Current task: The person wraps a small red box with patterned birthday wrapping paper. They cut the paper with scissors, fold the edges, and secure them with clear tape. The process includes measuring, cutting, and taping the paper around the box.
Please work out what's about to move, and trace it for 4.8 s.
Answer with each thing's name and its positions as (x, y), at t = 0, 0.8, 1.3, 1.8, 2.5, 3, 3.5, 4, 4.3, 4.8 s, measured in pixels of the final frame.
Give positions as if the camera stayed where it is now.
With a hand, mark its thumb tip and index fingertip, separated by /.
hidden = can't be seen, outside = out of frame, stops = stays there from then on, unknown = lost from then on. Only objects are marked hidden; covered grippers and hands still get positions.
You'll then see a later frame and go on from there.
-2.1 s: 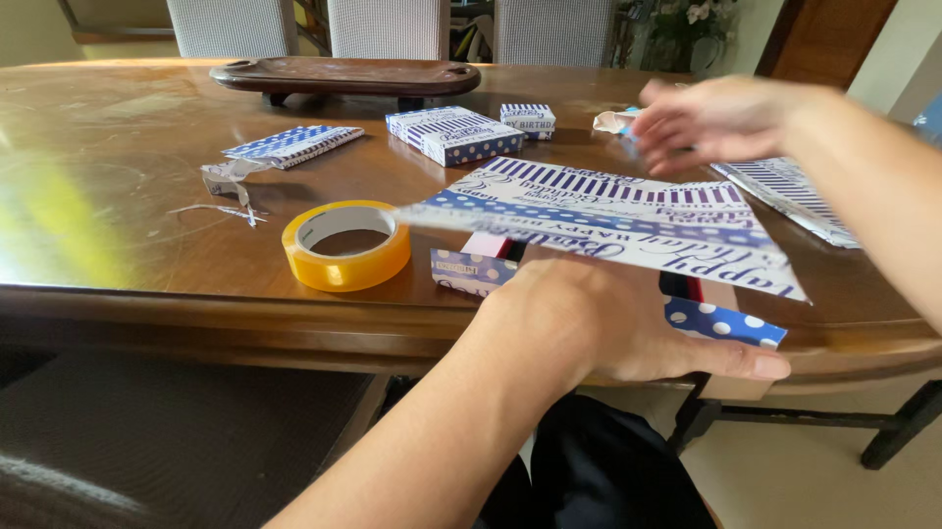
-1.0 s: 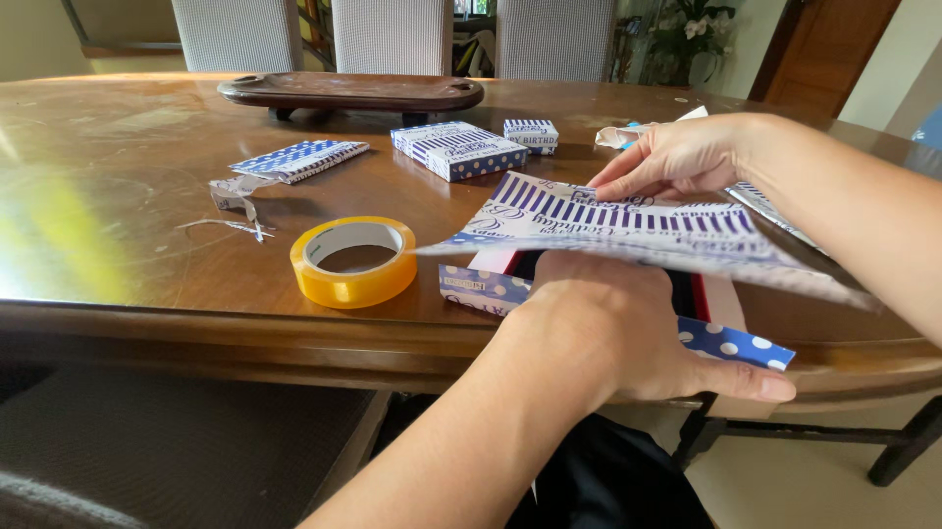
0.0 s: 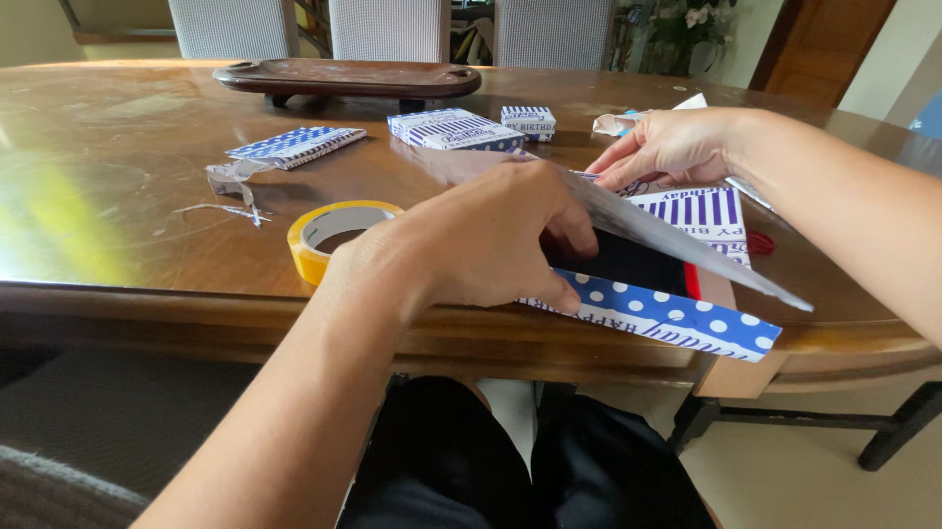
sheet of birthday wrapping paper: (648, 242) (640, 195) (577, 177) (538, 159) (529, 155) (659, 180) (691, 325) (627, 316) (632, 317) (617, 293)
small red box: (626, 267) (625, 220) (533, 211) hidden hidden (490, 192) (561, 173) (561, 174) (569, 169) (544, 60)
left hand: (584, 315)/(590, 250) (574, 218)/(597, 213) (629, 217)/(586, 210) (488, 171)/(498, 172) (492, 190)/(495, 186) (482, 119)/(492, 100) (556, 226)/(568, 202) (524, 215)/(530, 180) (538, 198)/(547, 159) (485, 19)/outside
right hand: (601, 185)/(587, 183) (649, 175)/(659, 150) (674, 146)/(651, 160) (656, 181)/(622, 166) (637, 169)/(608, 164) (718, 217)/(677, 176) (710, 270)/(682, 250) (705, 290)/(663, 247) (706, 290)/(666, 255) (705, 271)/(667, 225)

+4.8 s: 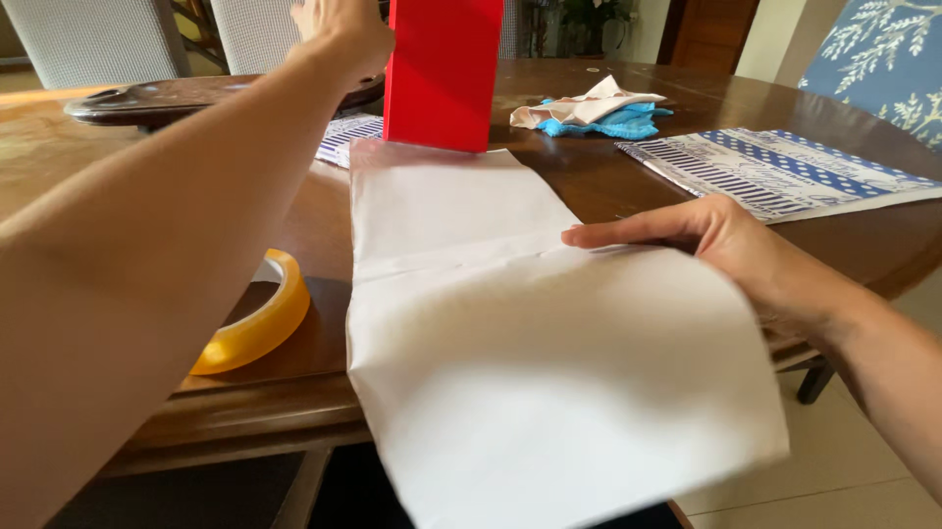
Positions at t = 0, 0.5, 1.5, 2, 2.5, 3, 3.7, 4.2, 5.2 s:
sheet of birthday wrapping paper: (537, 316) (544, 305) (472, 189) (456, 201) (460, 213) (463, 215) (453, 219) (456, 220) (461, 211)
small red box: (442, 71) (416, 133) stops
left hand: (373, 31)/(376, 9) (316, 315)/(407, 252) (361, 186)/(326, 162) (397, 246)/(386, 229) (382, 245)/(375, 249) (386, 255)/(381, 258) (469, 281)/(460, 270) (465, 285)/(466, 277) (486, 271)/(473, 268)
right hand: (619, 285)/(578, 238) (632, 251)/(595, 231) (548, 191)/(540, 145) (546, 228)/(521, 203) (558, 205)/(547, 192) (581, 224)/(579, 210) (563, 259)/(548, 242) (569, 260)/(562, 243) (599, 256)/(588, 238)

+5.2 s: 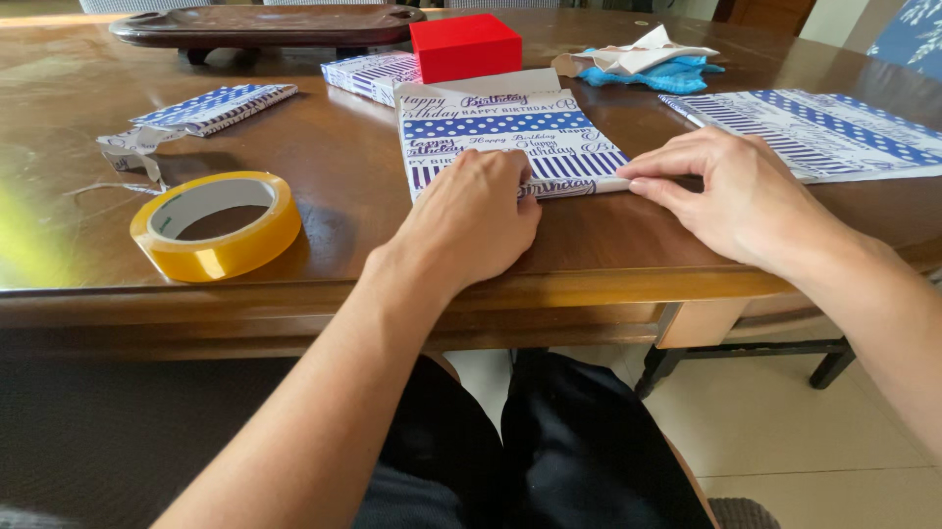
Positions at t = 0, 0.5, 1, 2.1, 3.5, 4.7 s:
left hand: (524, 197)/(511, 195) (533, 193)/(536, 189) (574, 228)/(535, 196) (599, 266)/(475, 206) (547, 301)/(464, 213) (580, 300)/(469, 217)
right hand: (642, 192)/(632, 175) (641, 190)/(632, 173) (655, 197)/(609, 188) (596, 197)/(564, 198) (490, 199)/(525, 231) (517, 181)/(529, 209)

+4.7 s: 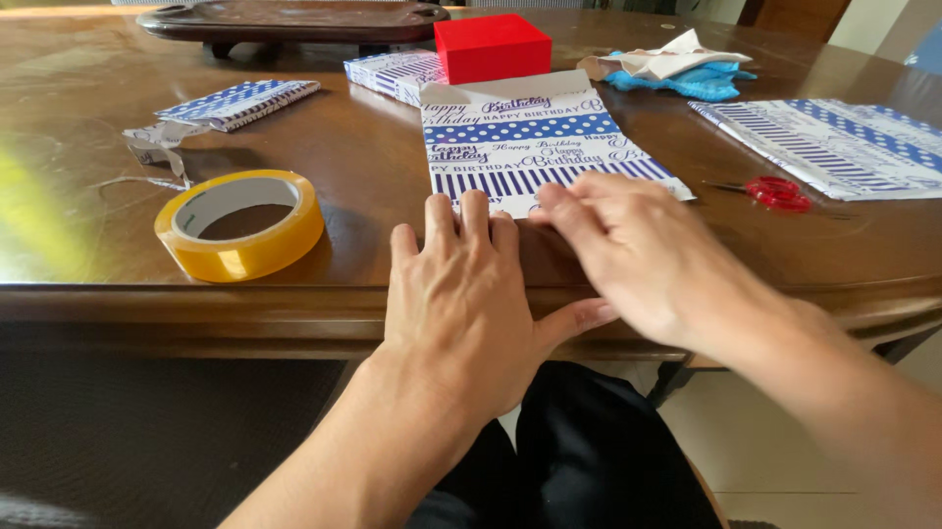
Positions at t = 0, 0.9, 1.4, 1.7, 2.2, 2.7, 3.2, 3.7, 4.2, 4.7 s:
sheet of birthday wrapping paper: (533, 144) (534, 142) (536, 133) (551, 125) (540, 152) (550, 151) (568, 75) (579, 285) (470, 260) (336, 257)
small red box: (492, 49) (492, 49) (492, 49) (492, 49) (492, 49) (492, 49) (498, 47) (501, 47) (611, 57) (618, 127)
left hand: (605, 315)/(491, 226) (598, 275)/(488, 221) (594, 285)/(478, 221) (589, 289)/(463, 224) (463, 224)/(433, 214) (459, 212)/(451, 192) (352, 102)/(471, 199) (444, 236)/(475, 239) (340, 182)/(374, 137) (602, 279)/(616, 313)
right hand: (542, 192)/(552, 219) (616, 188)/(633, 204) (623, 184)/(621, 201) (669, 184)/(658, 193) (680, 187)/(687, 169) (676, 143)/(671, 130) (673, 204)/(643, 175) (547, 25)/(560, 47) (657, 46)/(653, 69) (799, 210)/(796, 198)

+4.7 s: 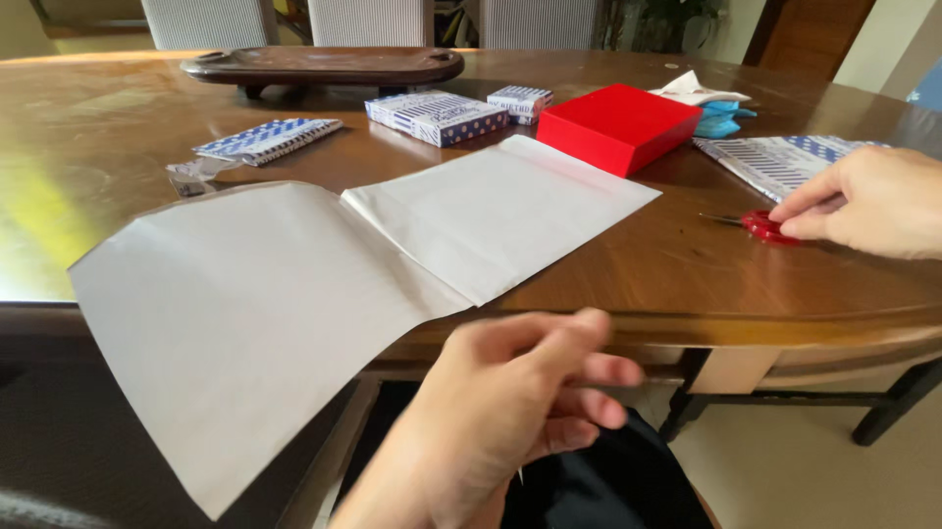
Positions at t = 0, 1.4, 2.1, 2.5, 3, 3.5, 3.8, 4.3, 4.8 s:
sheet of birthday wrapping paper: (361, 272) (368, 346) (370, 342) (379, 339) (379, 346) (387, 346) (389, 347) (447, 318) (495, 352)
red-handled scissors: (758, 225) (530, 402) (531, 397) (545, 404) (529, 385) (525, 380) (530, 383) (588, 389) (642, 401)
left hand: (594, 288)/(610, 321) (488, 378)/(512, 398) (490, 370)/(516, 392) (497, 370)/(520, 395) (505, 374)/(538, 398) (510, 373)/(547, 398) (516, 370)/(561, 405) (683, 517)/outside (382, 271)/(356, 293)
right hand: (789, 231)/(785, 220) (558, 356)/(598, 443) (557, 350)/(601, 435) (579, 364)/(620, 439) (565, 348)/(602, 424) (560, 339)/(574, 400) (570, 344)/(590, 401) (662, 341)/(661, 378) (676, 392)/(704, 441)

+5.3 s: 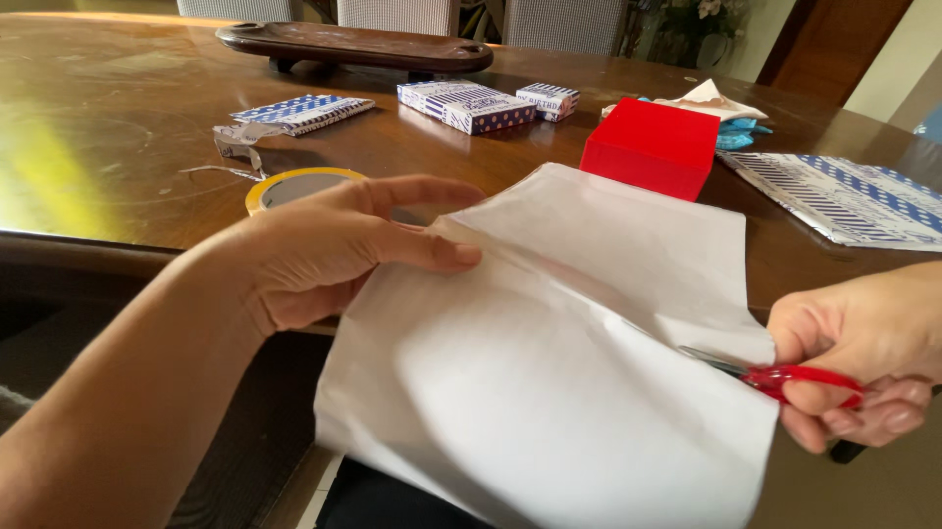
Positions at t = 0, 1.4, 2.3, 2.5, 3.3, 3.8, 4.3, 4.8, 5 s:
sheet of birthday wrapping paper: (567, 338) (599, 361) (602, 353) (602, 356) (607, 369) (614, 371) (621, 373) (630, 372) (630, 372)
red-handled scissors: (768, 378) (870, 451) (834, 397) (826, 404) (791, 371) (792, 378) (784, 380) (777, 381) (763, 372)
left hand: (468, 256)/(476, 214) (505, 344)/(546, 287) (496, 352)/(539, 303) (494, 346)/(538, 297) (497, 360)/(536, 302) (506, 368)/(544, 306) (513, 368)/(550, 310) (528, 372)/(565, 315) (535, 372)/(567, 314)
right hand: (791, 402)/(831, 441) (861, 462)/(925, 502) (866, 394)/outside (836, 407)/(910, 443) (816, 363)/(810, 408) (819, 385)/(862, 414) (811, 391)/(861, 411) (797, 387)/(788, 414) (779, 378)/(777, 393)

